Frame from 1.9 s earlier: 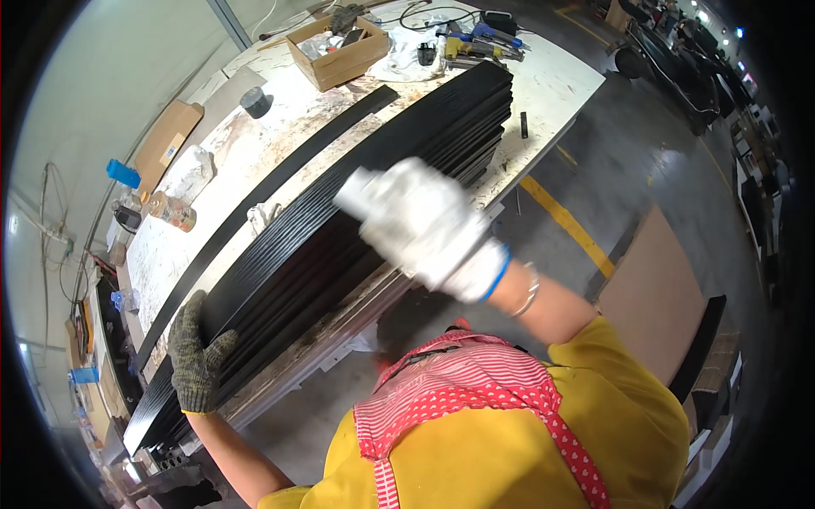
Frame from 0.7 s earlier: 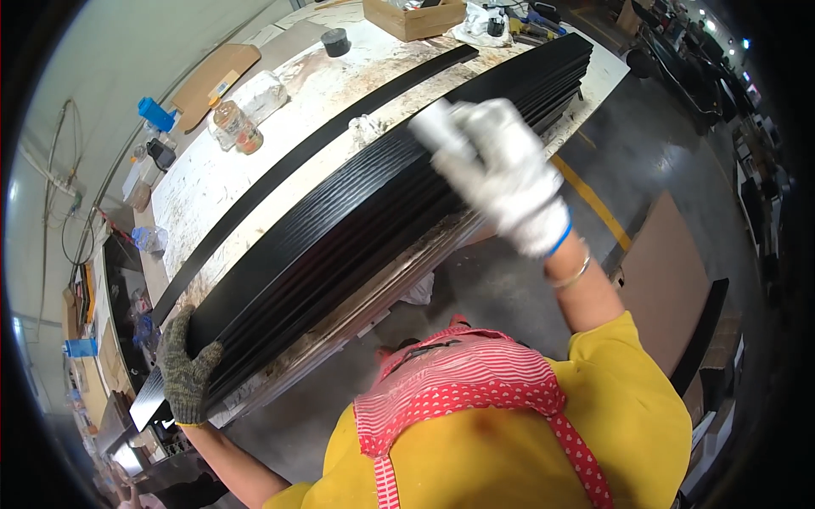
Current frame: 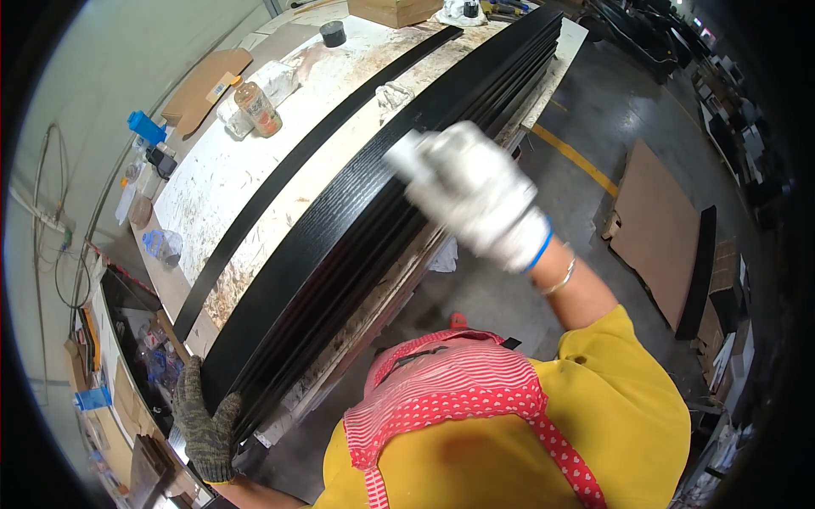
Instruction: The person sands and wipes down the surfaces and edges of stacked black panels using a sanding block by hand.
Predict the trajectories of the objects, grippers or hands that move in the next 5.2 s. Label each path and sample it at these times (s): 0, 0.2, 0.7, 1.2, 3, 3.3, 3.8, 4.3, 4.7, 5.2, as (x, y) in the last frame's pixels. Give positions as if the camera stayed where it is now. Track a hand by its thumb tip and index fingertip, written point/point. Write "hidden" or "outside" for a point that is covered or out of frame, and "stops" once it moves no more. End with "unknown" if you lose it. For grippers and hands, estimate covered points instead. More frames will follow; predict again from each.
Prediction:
white sanding block: (409, 157) (354, 217) (293, 278) (278, 307) (155, 416) (179, 445) (159, 406) (167, 436) (152, 414) (176, 455)
left hand: (230, 403)/(190, 362) (234, 399)/(194, 360) (237, 398)/(189, 360) (204, 447)/(172, 411) (251, 454)/(221, 434) (249, 453)/(223, 435) (254, 452)/(225, 434) (252, 449)/(224, 434) (251, 449)/(224, 434) (243, 453)/(220, 442)
right hand: (421, 187)/(415, 159) (388, 243)/(360, 218) (328, 288)/(293, 270) (300, 327)/(273, 304) (159, 416)/(154, 418) (174, 425)/(167, 437) (166, 406)/(153, 397) (168, 432)/(160, 428) (154, 414)/(149, 409) (179, 454)/(170, 448)

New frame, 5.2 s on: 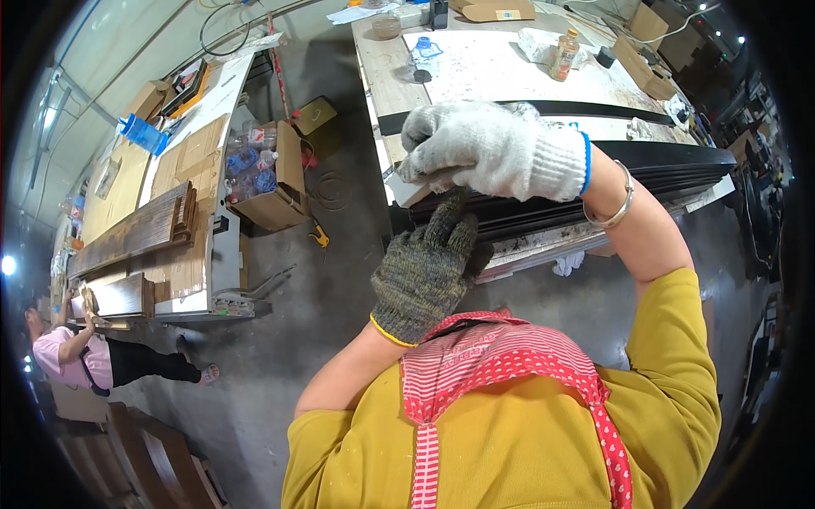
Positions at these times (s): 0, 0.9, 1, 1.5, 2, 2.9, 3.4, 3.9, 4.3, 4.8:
white sanding block: (409, 188) (419, 153) (450, 149) (601, 142) (589, 126) (385, 140) (387, 169) (416, 101) (430, 127) (400, 139)
left hand: (479, 253)/(467, 223) (478, 254)/(465, 226) (475, 256)/(462, 228) (488, 245)/(468, 211) (551, 223)/(525, 180) (522, 223)/(494, 192) (521, 222)/(494, 193) (529, 226)/(505, 190) (534, 233)/(511, 197) (533, 233)/(512, 200)
right hand: (427, 188)/(411, 172) (419, 154)/(430, 141) (451, 148)/(459, 135) (595, 138)/(597, 134) (603, 132)/(596, 117) (390, 143)/(368, 134) (393, 146)/(382, 144) (436, 75)/(418, 88) (455, 120)/(435, 100) (426, 137)/(408, 125)

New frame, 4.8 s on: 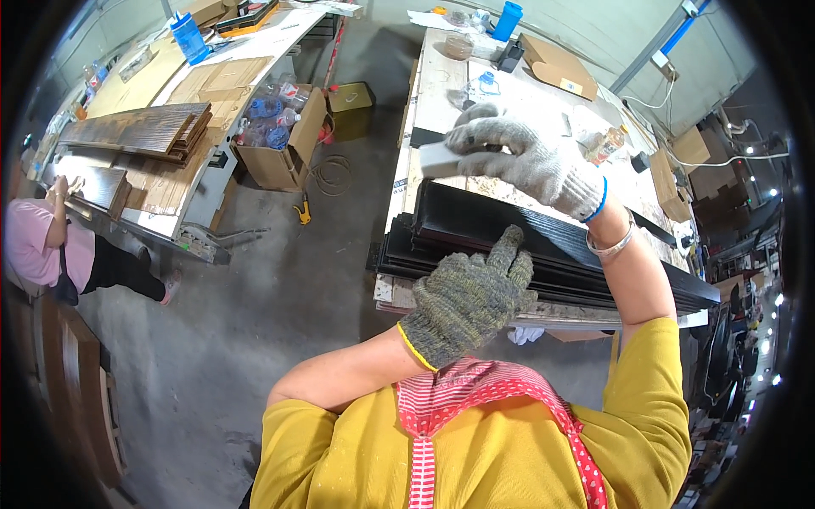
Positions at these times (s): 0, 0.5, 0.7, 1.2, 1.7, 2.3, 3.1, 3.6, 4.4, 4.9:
white sanding block: (442, 159) (450, 127) (459, 113) (530, 103) (669, 259) (537, 319) (429, 208) (389, 268) (415, 210) (402, 276)
left hand: (523, 300)/(516, 261) (510, 297)/(504, 261) (506, 297)/(505, 261) (508, 295)/(503, 261) (428, 116)/(436, 98) (511, 195)/(529, 201) (513, 238)/(534, 249) (496, 269)/(508, 290) (513, 288)/(519, 299) (514, 279)/(516, 298)
right hand: (468, 169)/(455, 150) (480, 130)/(465, 109) (492, 129)/(460, 105) (577, 126)/(547, 107) (663, 284)/(677, 259) (522, 350)/(546, 330) (379, 215)/(417, 194) (342, 263)/(373, 273) (376, 206)/(401, 207) (364, 264)/(384, 270)

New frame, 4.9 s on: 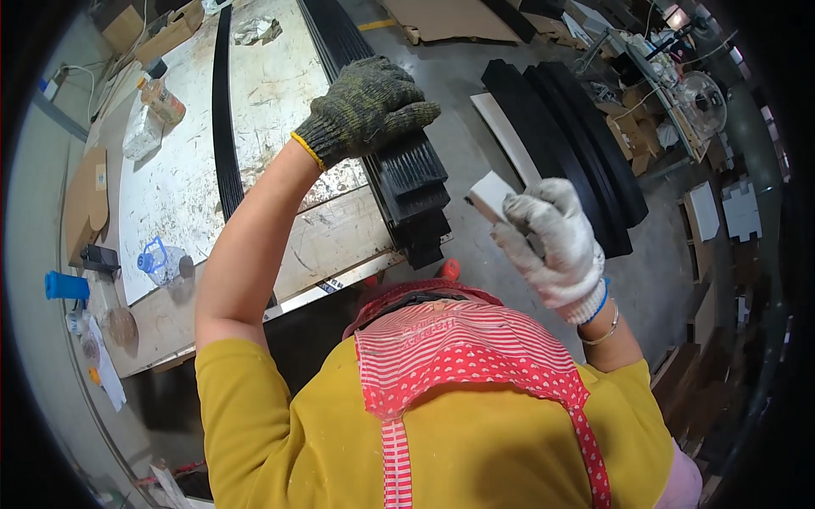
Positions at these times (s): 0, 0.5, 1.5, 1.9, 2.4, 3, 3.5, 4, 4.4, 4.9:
white sanding block: (493, 197) (482, 179) (495, 44) (375, 135) (339, 99) (304, 56) (295, 15) outside outside outside
left hand: (404, 114)/(422, 106) (410, 121)/(424, 109) (471, 213)/(445, 187) (468, 219)/(446, 201) (456, 192)/(432, 187) (410, 79)/(385, 78) (401, 62)/(382, 69) (354, 18)/(332, 15) (345, 9)/(326, 12) outside
right hand: (495, 238)/(502, 213) (489, 217)/(501, 189) (515, 41)/(488, 42) (396, 121)/(363, 115) (354, 86)/(322, 92) (304, 40)/(282, 52) (298, 6)/(282, 18) outside outside outside

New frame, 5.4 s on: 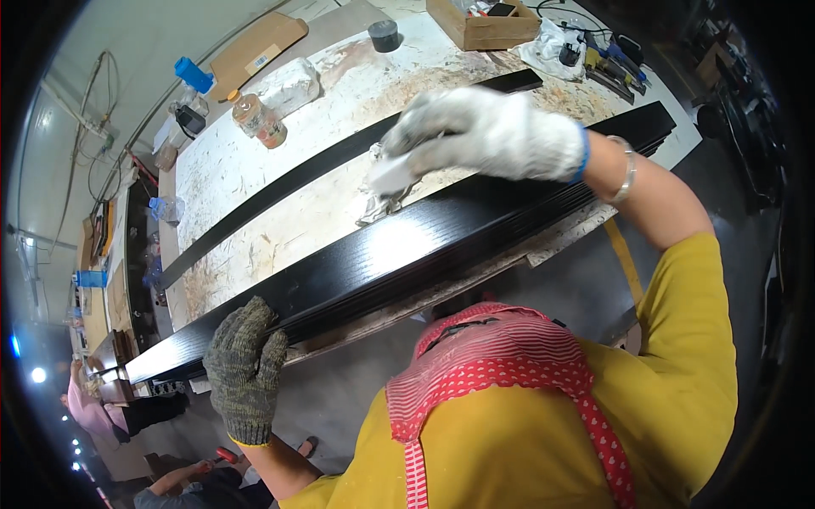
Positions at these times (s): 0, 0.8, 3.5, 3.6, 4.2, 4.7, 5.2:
white sanding block: (392, 176) (550, 132) hidden (664, 88) (622, 62) (621, 65) (586, 58)
crumpled white rag: (382, 199) (382, 199) (360, 176) (472, 117) (467, 161) (472, 185) (362, 275)
left hand: (279, 340)/(265, 316) (403, 282)/(387, 239) (332, 129)/(317, 130) (421, 70)/(395, 54) (446, 169)/(429, 140) (529, 153)/(504, 138) (464, 169)/(428, 150)
right hand: (423, 170)/(403, 150) (566, 128)/(546, 116) unknown

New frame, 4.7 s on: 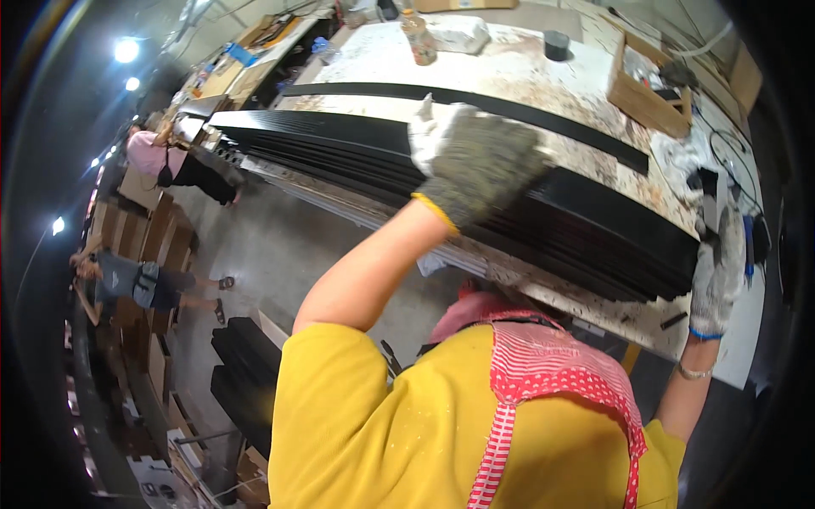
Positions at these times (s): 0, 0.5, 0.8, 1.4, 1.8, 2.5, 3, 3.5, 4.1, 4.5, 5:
white sanding block: (713, 201) (658, 142) (668, 145) hidden hidden (725, 207) (732, 220) (767, 270) (632, 141) (673, 177) (588, 111)
crumpled white rag: (439, 134) (311, 132) (264, 120) (213, 118) (233, 117) (290, 119) (616, 259) (725, 297) (634, 200) (571, 156) (571, 156)
long narrow black panel: (490, 104) (490, 104) (490, 104) (490, 104) (490, 104) (490, 104) (490, 104) (492, 110) (494, 118) (472, 118) (477, 90)
left hand: (533, 170)/(528, 148) (458, 131)/(452, 108) (377, 132)/(377, 109) (236, 110)/(240, 104) (228, 104)/(226, 100) (288, 110)/(294, 102) (580, 224)/(619, 208) (699, 214)/(696, 210) (444, 117)/(464, 89) (450, 116)/(455, 98) (436, 94)/(460, 64)
right hand: (714, 248)/(723, 208) (679, 192)/(672, 152) (684, 188)/(686, 163) (719, 216)/(721, 202) (675, 193)/(691, 182) (717, 232)/(737, 212) (712, 239)/(729, 217) (764, 290)/(767, 263) (631, 182)/(646, 138) (647, 201)/(679, 187) (580, 143)/(613, 125)

